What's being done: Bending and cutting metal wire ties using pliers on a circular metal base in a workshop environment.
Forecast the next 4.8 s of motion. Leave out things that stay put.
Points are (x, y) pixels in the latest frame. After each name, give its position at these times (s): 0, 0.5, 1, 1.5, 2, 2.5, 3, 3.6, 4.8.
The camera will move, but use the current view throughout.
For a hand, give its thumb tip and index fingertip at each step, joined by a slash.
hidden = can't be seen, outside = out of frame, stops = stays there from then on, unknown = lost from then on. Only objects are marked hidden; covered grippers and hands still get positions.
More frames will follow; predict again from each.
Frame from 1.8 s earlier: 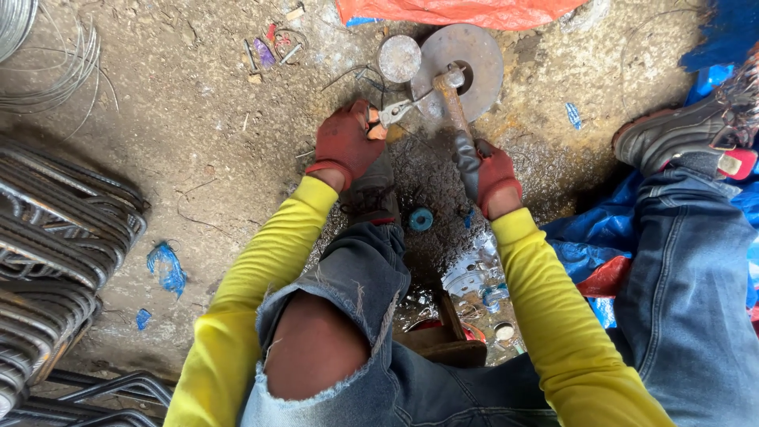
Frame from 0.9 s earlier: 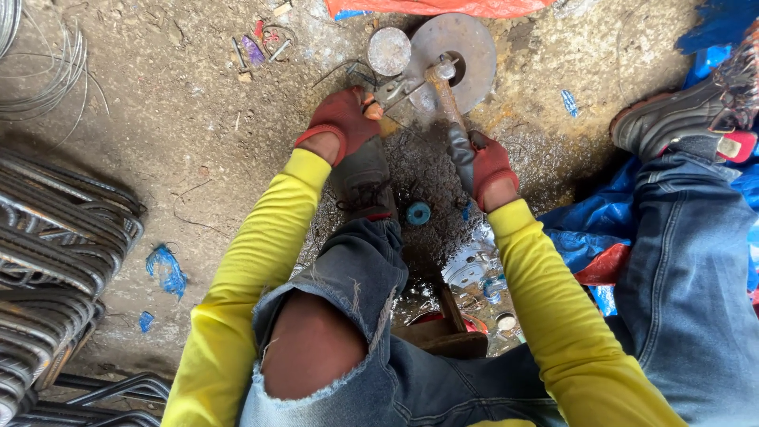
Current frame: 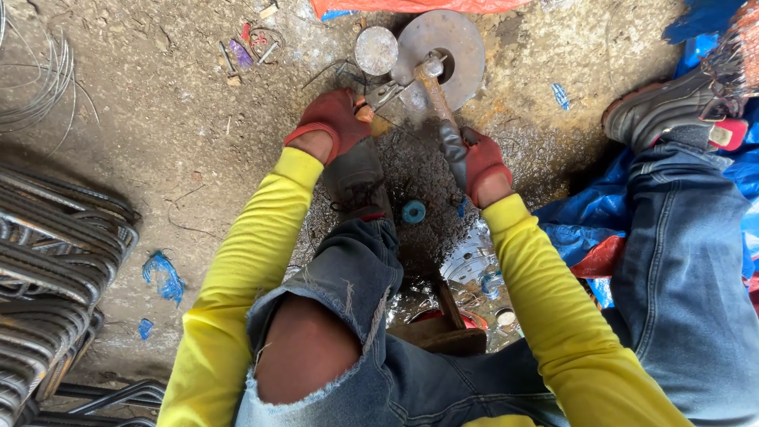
hammer with metal handle: (440, 101) (442, 105) (444, 106) (443, 107) (444, 108) (445, 108) (445, 108) (444, 107) (454, 115)
thin metal rod: (406, 88) (409, 87) (411, 86) (412, 86) (415, 85) (418, 83) (416, 85) (418, 83) (422, 78)
left hand: (371, 111)/(357, 108) (374, 113)/(357, 106) (376, 113)/(360, 109) (376, 115)/(359, 107) (379, 124)/(360, 102) (384, 112)/(369, 104) (384, 112)/(368, 109) (382, 119)/(362, 96) (375, 127)/(365, 121)
right hand: (454, 128)/(446, 129) (450, 135)/(448, 136) (459, 132)/(451, 135) (461, 132)/(451, 132) (467, 134)/(459, 134) (464, 133)/(456, 131) (462, 134)/(454, 133) (466, 136)/(458, 138) (457, 149)/(455, 163)

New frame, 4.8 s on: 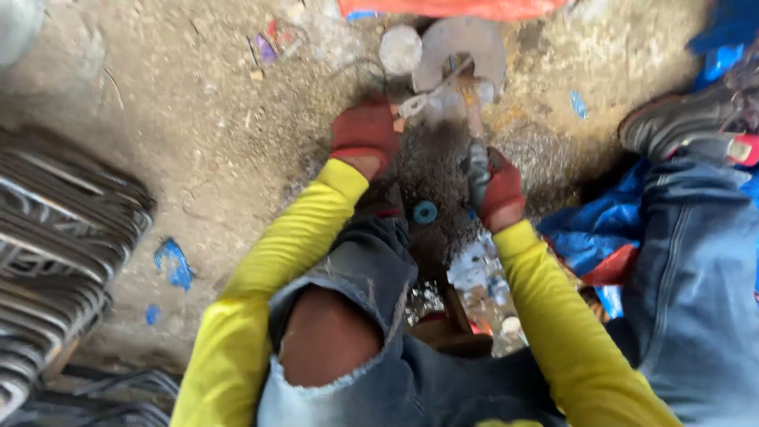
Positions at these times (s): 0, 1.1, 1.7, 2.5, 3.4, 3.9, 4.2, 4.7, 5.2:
orange-handled pliers: (403, 111) (425, 164) (428, 157) (405, 111) (412, 138) (410, 137) (410, 138) (405, 110) (412, 108)
hammer with metal handle: (474, 119) (493, 105) (506, 94) (482, 115) (461, 115) (459, 109) (461, 112) stops
thin metal rod: (447, 79) (438, 94) (441, 91) (447, 79) (431, 95) (430, 95) (431, 96) (444, 87) (445, 89)
left hand: (396, 124)/(387, 117) (430, 181)/(412, 144) (431, 175)/(412, 137) (404, 122)/(385, 119) (406, 156)/(395, 133) (406, 156)/(395, 132) (406, 157)/(394, 131) (411, 131)/(390, 113) (413, 121)/(395, 102)
right hand: (474, 153)/(471, 167) (452, 136)/(450, 144) (459, 122)/(458, 122) (478, 144)/(469, 153) (457, 139)/(457, 148) (459, 140)/(459, 152) (466, 141)/(463, 150) (466, 145)/(464, 157) (467, 144)/(467, 158)

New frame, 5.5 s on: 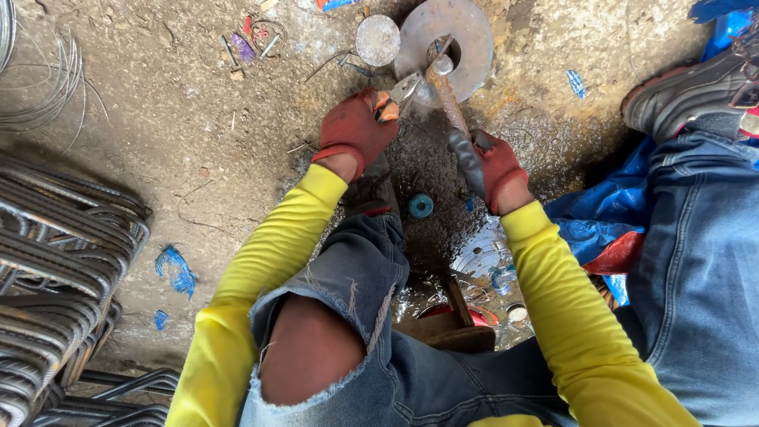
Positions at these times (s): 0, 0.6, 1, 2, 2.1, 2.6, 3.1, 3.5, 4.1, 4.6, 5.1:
hammer with metal handle: (449, 102) (448, 104) (448, 103) (488, 130) (449, 113) (458, 100) (455, 98) (453, 99) (456, 124) (456, 100) (453, 96)
thin metal rod: (423, 77) (426, 73) (428, 70) (432, 63) stops
right hand: (455, 129)/(458, 145) (454, 129)/(458, 145) (452, 130)/(454, 144) (455, 158)/(462, 154) (458, 157)/(464, 152) (468, 137)/(459, 138) (475, 129)/(462, 129) (475, 127)/(460, 129) (460, 162)/(455, 161) (453, 140)/(454, 140) (451, 141)/(454, 140)

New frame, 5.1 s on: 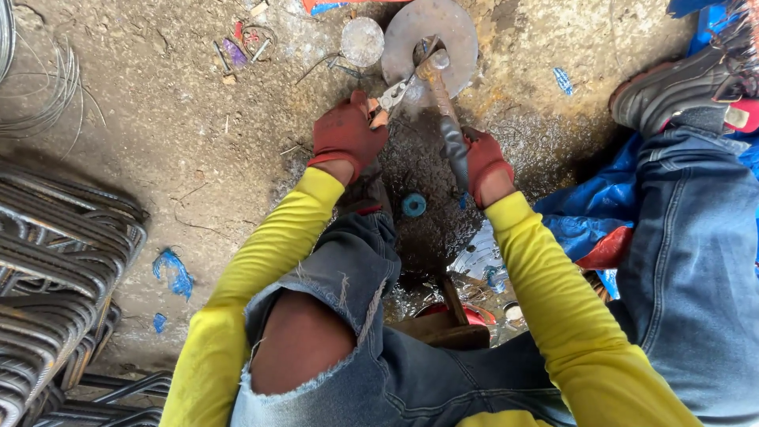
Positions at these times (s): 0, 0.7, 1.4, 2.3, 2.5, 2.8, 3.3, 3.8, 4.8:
hammer with metal handle: (441, 95) (441, 99) (440, 98) (454, 117) (505, 185) (452, 107) (442, 99) (440, 98) (435, 112)
right hand: (440, 139)/(443, 138) (449, 130)/(444, 129) (444, 133)/(442, 131) (445, 154)/(446, 164) (436, 154)/(439, 153) (447, 147)/(453, 139) (450, 134)/(451, 136) (447, 132)/(448, 138) (443, 141)/(451, 153)

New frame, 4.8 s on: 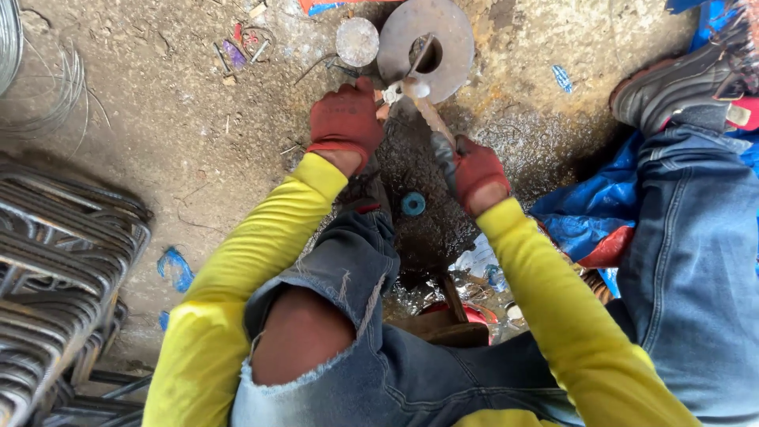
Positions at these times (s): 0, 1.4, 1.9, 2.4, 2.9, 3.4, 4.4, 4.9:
orange-handled pliers: (387, 100) (383, 105) (389, 95) (392, 99) (374, 106) (378, 126) (385, 146) (346, 124)
hammer with metal handle: (432, 116) (433, 100) (436, 99) (449, 102) (433, 103) (430, 105) (441, 115) (406, 82)
thin metal rod: (417, 59) (401, 98) (390, 122) (394, 118) (398, 102) (403, 89) (396, 111) (338, 52)
left hand: (384, 118)/(361, 92) (381, 122)/(361, 110) (383, 110)/(368, 94) (380, 115)/(366, 98) (377, 127)/(360, 126) (388, 147)/(377, 140) (379, 162)/(364, 139) (346, 142)/(327, 130)
right hand: (439, 146)/(449, 157) (435, 139)/(441, 138) (456, 135)/(441, 126) (449, 138)/(449, 151) (440, 145)/(440, 140) (438, 146)/(439, 143) (445, 147)/(444, 151) (431, 121)/(422, 125)

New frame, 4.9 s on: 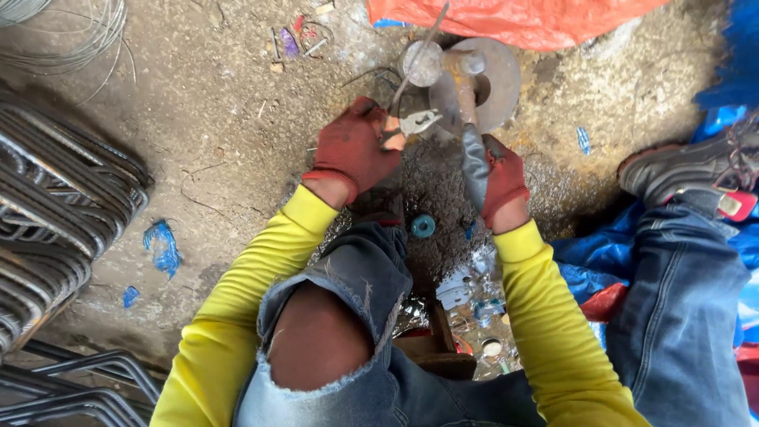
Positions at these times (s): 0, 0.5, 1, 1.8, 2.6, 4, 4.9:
orange-handled pliers: (404, 127) (397, 119) (389, 111) (393, 111) (412, 144) (424, 139) outside
hammer with metal handle: (466, 101) (443, 95) (451, 94) (448, 99) (472, 103) hidden hidden
thin metal rod: (417, 57) (418, 51) (416, 52) (431, 47) (426, 76) (429, 33) outside
left hand: (401, 145)/(382, 128) (404, 137)/(389, 143) (402, 138)/(399, 130) (407, 139)/(404, 129) (400, 160)/(390, 133) (423, 163)/(410, 120) outside
right hand: (481, 143)/(470, 145) (453, 130)/(455, 138) (458, 131)/(458, 139) (456, 129)/(456, 147) (476, 138)/(453, 168) (410, 107)/(420, 100) outside

